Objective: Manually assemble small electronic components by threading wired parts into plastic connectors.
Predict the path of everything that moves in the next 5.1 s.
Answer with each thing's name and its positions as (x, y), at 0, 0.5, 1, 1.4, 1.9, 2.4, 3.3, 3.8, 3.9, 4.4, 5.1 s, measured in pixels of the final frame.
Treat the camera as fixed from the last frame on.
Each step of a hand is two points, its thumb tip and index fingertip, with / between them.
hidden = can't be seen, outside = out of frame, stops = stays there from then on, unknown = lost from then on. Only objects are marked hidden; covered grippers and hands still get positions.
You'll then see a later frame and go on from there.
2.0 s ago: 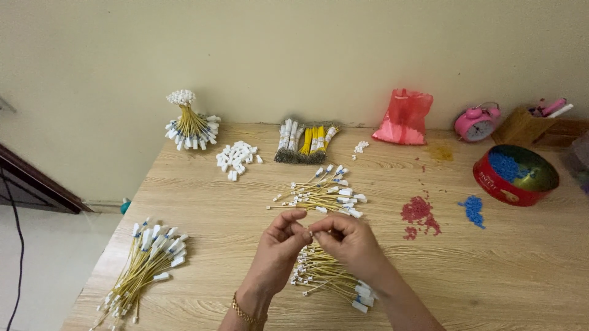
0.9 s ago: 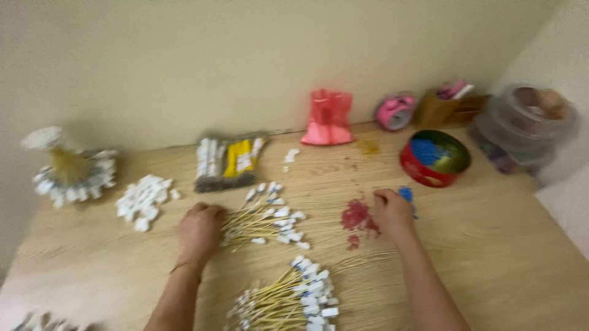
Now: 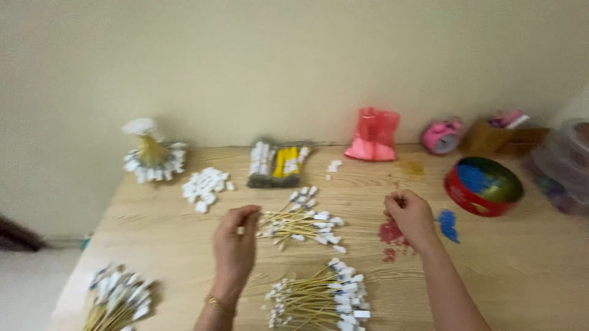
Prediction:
yellow wire with white connectors: (293, 215) (301, 238) (298, 258) (300, 260) (299, 268) (316, 278) hidden hidden hidden hidden hidden
yellow wire with white connectors: hidden hidden hidden hidden hidden hidden (294, 223) (288, 228) (294, 229) (295, 251) (304, 266)
left hand: (256, 216)/(258, 211) (285, 241)/(288, 235) (286, 258)/(283, 246) (286, 260)/(285, 246) (284, 269)/(283, 253) (258, 227)/(259, 223) (261, 235)/(257, 230) (256, 244)/(255, 238) (258, 241)/(261, 235) (278, 254)/(284, 247) (289, 268)/(284, 254)
right hand: (386, 201)/(387, 202) (304, 243)/(302, 238) (297, 261)/(297, 254) (296, 265)/(298, 261) (296, 272)/(292, 270) (291, 278)/(286, 273) (402, 206)/(406, 205) (389, 197)/(393, 197) (374, 201)/(378, 202) (301, 257)/(296, 249) (296, 273)/(297, 260)

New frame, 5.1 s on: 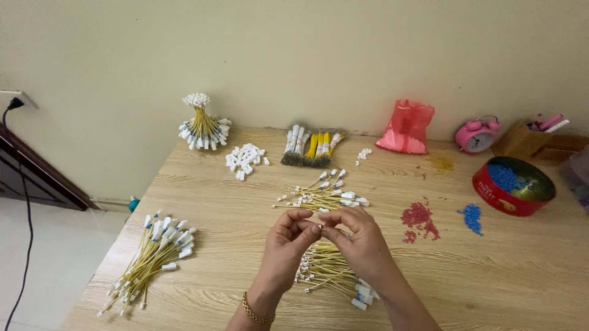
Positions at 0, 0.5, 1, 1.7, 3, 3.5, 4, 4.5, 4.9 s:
yellow wire with white connectors: (329, 227) (327, 232) (321, 238) hidden hidden hidden hidden hidden hidden
yellow wire with white connectors: hidden hidden hidden (324, 201) (318, 208) (317, 219) (330, 220) (331, 222) (321, 234)
left hand: (314, 228)/(310, 216) (314, 229)/(313, 217) (306, 238)/(306, 226) (298, 193)/(300, 190) (288, 217)/(288, 212) (290, 226)/(290, 221) (296, 225)/(298, 220) (303, 229)/(306, 222) (308, 234)/(305, 220)
right hand: (322, 230)/(323, 220) (323, 235)/(321, 228) (315, 240)/(309, 235) (405, 197)/(408, 195) (399, 195)/(401, 193) (403, 190)/(404, 189) (392, 190)/(398, 192) (326, 234)/(319, 228) (325, 236)/(321, 228)

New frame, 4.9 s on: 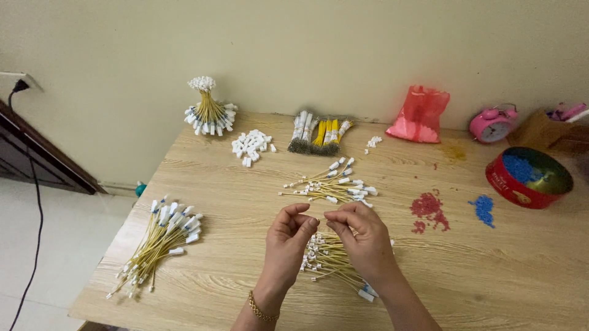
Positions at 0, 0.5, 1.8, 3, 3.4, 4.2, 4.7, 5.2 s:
yellow wire with white connectors: hidden hidden (326, 179) (326, 175) (312, 189) (323, 201) (325, 216) (325, 220)
left hand: (313, 221)/(310, 208) (318, 231)/(315, 214) (299, 197)/(304, 188) (294, 191)/(294, 183) (279, 202)/(279, 198) (298, 205)/(299, 204) (311, 218)/(309, 208) (314, 221)/(313, 211)
right hand: (330, 223)/(326, 216) (327, 230)/(328, 223) (405, 193)/(405, 191) (425, 182)/(427, 179) (424, 189)/(427, 188) (333, 209)/(329, 201) (322, 218)/(323, 213) (321, 223)/(323, 218)

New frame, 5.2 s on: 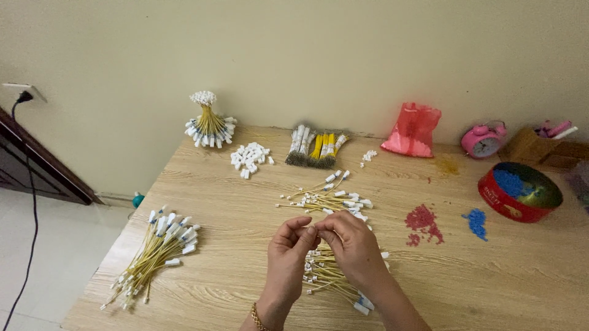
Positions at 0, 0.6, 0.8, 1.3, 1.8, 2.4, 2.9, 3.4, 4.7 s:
yellow wire with white connectors: (322, 229) (323, 237) (325, 239) (332, 235) (326, 233) (329, 237) (329, 239) stops
left hand: (311, 230)/(310, 220) (310, 234)/(309, 221) (311, 233)/(309, 219) (306, 229)/(311, 223) (310, 230)/(310, 221) (317, 236)/(315, 222) (315, 237)/(314, 223) (317, 238)/(316, 223) (320, 241)/(320, 226)
right hand: (318, 233)/(320, 228) (318, 238)/(316, 237) (322, 238)/(320, 236) (358, 219)/(350, 213) (336, 237)/(333, 230) (324, 242)/(322, 235) (325, 243)/(322, 238) (325, 242)/(326, 239) (328, 247)/(327, 241)

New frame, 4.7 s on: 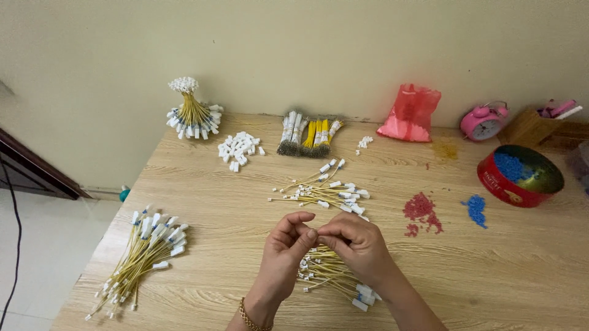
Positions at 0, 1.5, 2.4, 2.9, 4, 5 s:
yellow wire with white connectors: hidden (311, 188) (330, 197) (325, 227) (331, 235) (331, 240)
left hand: (313, 234)/(312, 218) (285, 194)/(283, 192) (300, 203)/(304, 197) (309, 225)/(306, 212) (314, 234)/(313, 217) (317, 239)/(316, 223)
right hand: (321, 240)/(320, 234) (440, 200)/(443, 198) (356, 211)/(352, 209) (324, 233)/(321, 227) (327, 238)/(326, 234) (327, 243)/(323, 240)

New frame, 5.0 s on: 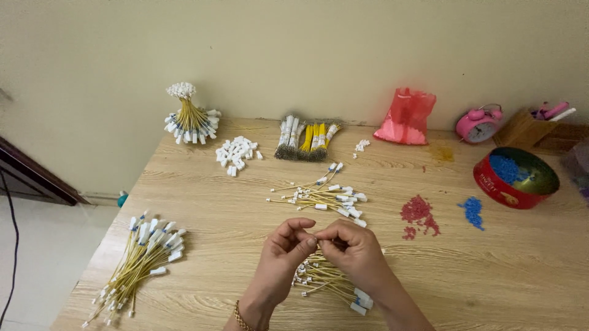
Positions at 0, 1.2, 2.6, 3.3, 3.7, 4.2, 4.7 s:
yellow wire with white connectors: hidden (302, 188) (324, 230) (325, 237) (324, 240) (344, 244) hidden
left hand: (312, 240)/(311, 224) (274, 195)/(270, 194) (307, 232)/(312, 223) (313, 239)/(314, 222) (310, 239)/(309, 219) (288, 216)/(288, 208) (303, 199)/(303, 194)
right hand: (322, 243)/(318, 241) (427, 200)/(431, 201) (324, 236)/(323, 230) (321, 240)/(321, 235) (324, 242)/(319, 238) (322, 244)/(317, 238) (448, 246)/(450, 241)

